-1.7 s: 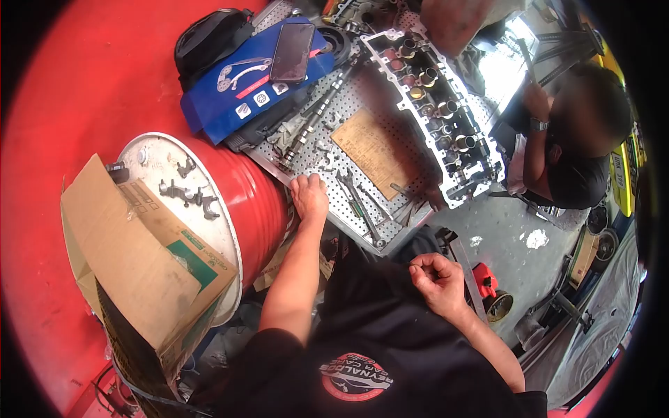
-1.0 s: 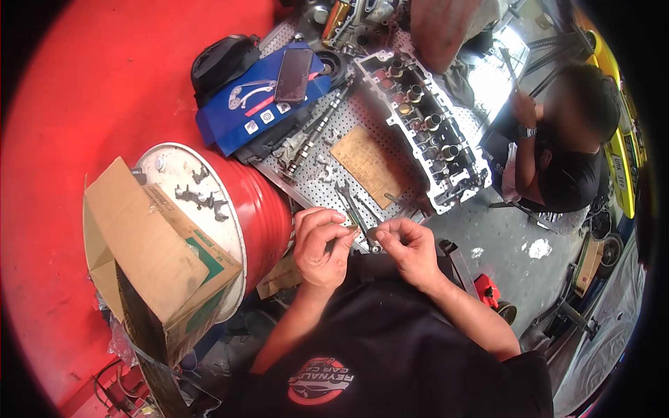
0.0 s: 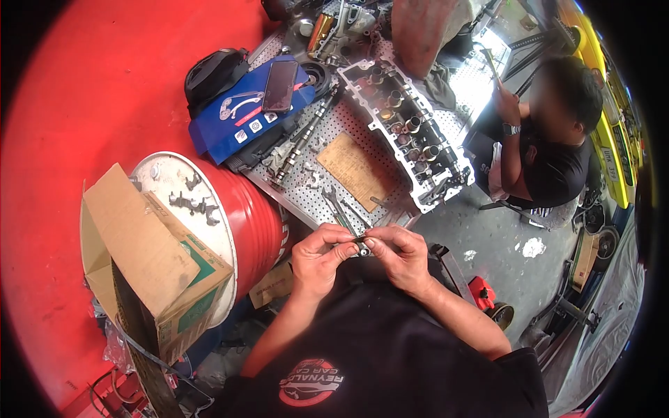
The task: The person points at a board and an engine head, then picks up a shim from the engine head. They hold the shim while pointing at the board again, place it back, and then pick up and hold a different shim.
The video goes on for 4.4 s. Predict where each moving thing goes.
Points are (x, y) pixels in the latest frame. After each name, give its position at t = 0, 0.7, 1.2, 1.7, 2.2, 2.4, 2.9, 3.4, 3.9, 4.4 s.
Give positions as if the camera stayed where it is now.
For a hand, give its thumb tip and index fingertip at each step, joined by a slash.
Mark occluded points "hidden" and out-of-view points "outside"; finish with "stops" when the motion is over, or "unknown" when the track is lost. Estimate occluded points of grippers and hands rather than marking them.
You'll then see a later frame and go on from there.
small round metal shim: (355, 239) (370, 244) (381, 255) hidden hidden hidden hidden hidden hidden hidden
small round metal shim: (363, 239) (375, 244) (386, 254) (388, 266) (392, 260) (397, 264) (410, 265) (407, 255) (405, 267) (403, 269)
left hand: (354, 247)/(349, 239) (367, 249)/(369, 241) (380, 257)/(377, 250) (379, 270)/(383, 259) (344, 222)/(337, 202) (349, 210)/(345, 181) (359, 197)/(352, 169) (333, 202)/(332, 180) (332, 201)/(334, 179) (333, 203)/(337, 177)
right hand: (368, 244)/(369, 234) (378, 248)/(375, 242) (389, 256)/(389, 257) (392, 258)/(393, 260) (400, 257)/(399, 261) (403, 260)/(402, 264) (416, 263)/(415, 266) (414, 252)/(413, 258) (411, 266)/(410, 270) (409, 266)/(409, 272)

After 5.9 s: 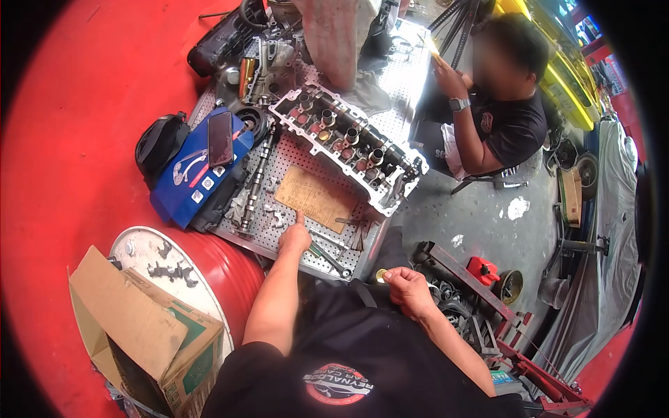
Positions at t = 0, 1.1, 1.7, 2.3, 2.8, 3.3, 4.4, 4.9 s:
small round metal shim: (382, 276) (384, 271) (380, 263) (385, 263) (387, 259) (379, 224) (363, 210) (362, 211)
left hand: (302, 237)/(297, 210) (333, 233)/(330, 229) (380, 258)/(377, 260) (282, 245)/(280, 246) (282, 243)/(277, 241) (282, 232)/(278, 235) (359, 215)/(363, 205) (370, 218)/(372, 208)
right hand: (387, 273)/(388, 278) (389, 269)/(388, 273) (388, 267)/(385, 269) (388, 261)/(385, 264) (392, 256)/(390, 261) (384, 221)/(380, 225) (378, 203)/(370, 209) (387, 185)/(367, 196)

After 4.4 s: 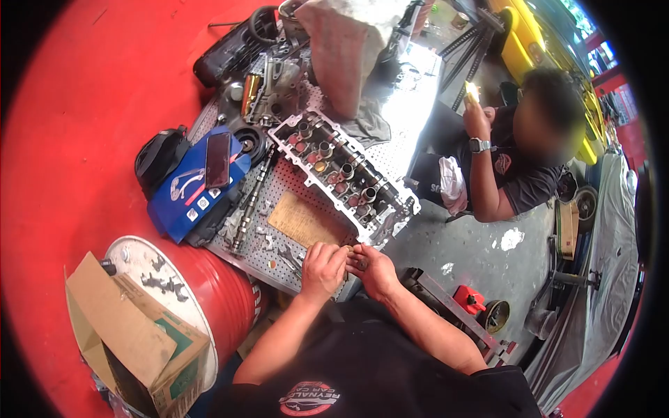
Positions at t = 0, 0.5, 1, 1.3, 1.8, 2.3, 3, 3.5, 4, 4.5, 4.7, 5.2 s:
small round metal shim: (348, 251) (347, 252) (346, 253) (346, 254) (355, 240) (369, 181) (379, 131) (379, 131) hidden hidden hidden hidden
left hand: (343, 257)/(347, 249) (353, 262)/(356, 253) (347, 259)/(348, 253) (339, 254)/(340, 254) (336, 254)/(330, 242) (306, 320)/(299, 314) (347, 361)/(345, 358) (328, 356)/(328, 352) (306, 336)/(306, 334) (294, 327)/(294, 326) (299, 329)/(297, 329) (323, 356)/(319, 355)
right hand: (364, 245)/(355, 249) (374, 231)/(354, 237) (364, 240)/(349, 242) (349, 257)/(347, 247) (358, 241)/(359, 240) (382, 128)/(385, 126) (386, 128)/(384, 125) (393, 136)/(392, 127) (409, 264)/(415, 253) (415, 283)/(413, 284) (419, 184)/(420, 185) (379, 133)/(381, 128)

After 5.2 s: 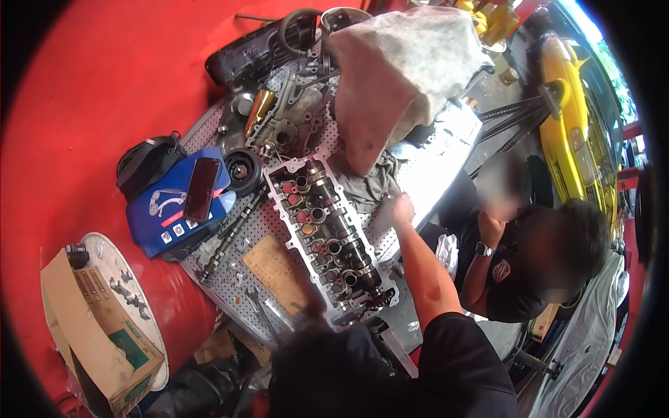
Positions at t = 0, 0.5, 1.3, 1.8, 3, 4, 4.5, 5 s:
left hand: (266, 390)/(264, 387) (271, 393)/(270, 390) (270, 394)/(268, 391) (272, 386)/(271, 384) (255, 361)/(254, 357) (221, 377)/(219, 370) outside outside
right hand: (386, 201)/(390, 195) (386, 202)/(390, 197) (374, 181)/(377, 177) (404, 149)/(406, 147) (346, 378)/(355, 366) outside outside outside

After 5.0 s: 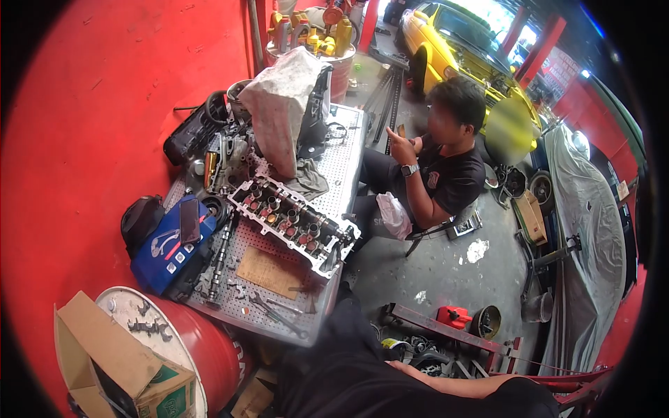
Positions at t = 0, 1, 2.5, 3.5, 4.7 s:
left hand: (285, 409)/(283, 410) outside (232, 326)/(246, 330) (239, 326)/(249, 332) (240, 326)/(248, 332)
right hand: (387, 363)/(377, 372) (386, 359)/(377, 365) (353, 235)/(352, 247) (353, 236)/(354, 244) (335, 236)/(340, 237)

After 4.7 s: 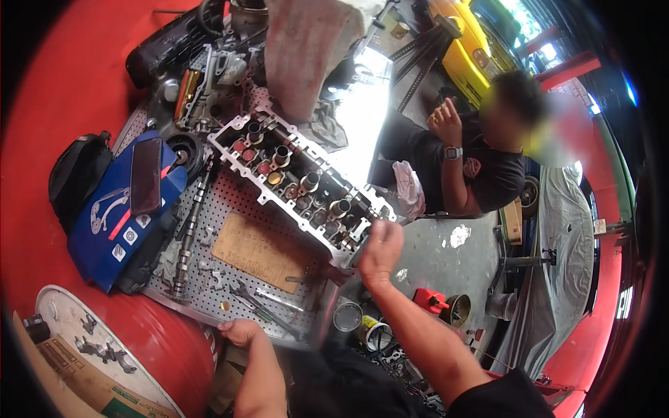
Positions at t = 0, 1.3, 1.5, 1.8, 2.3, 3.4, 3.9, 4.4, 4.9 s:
right hand: (378, 225)/(380, 226) (397, 211)/(386, 215) stops

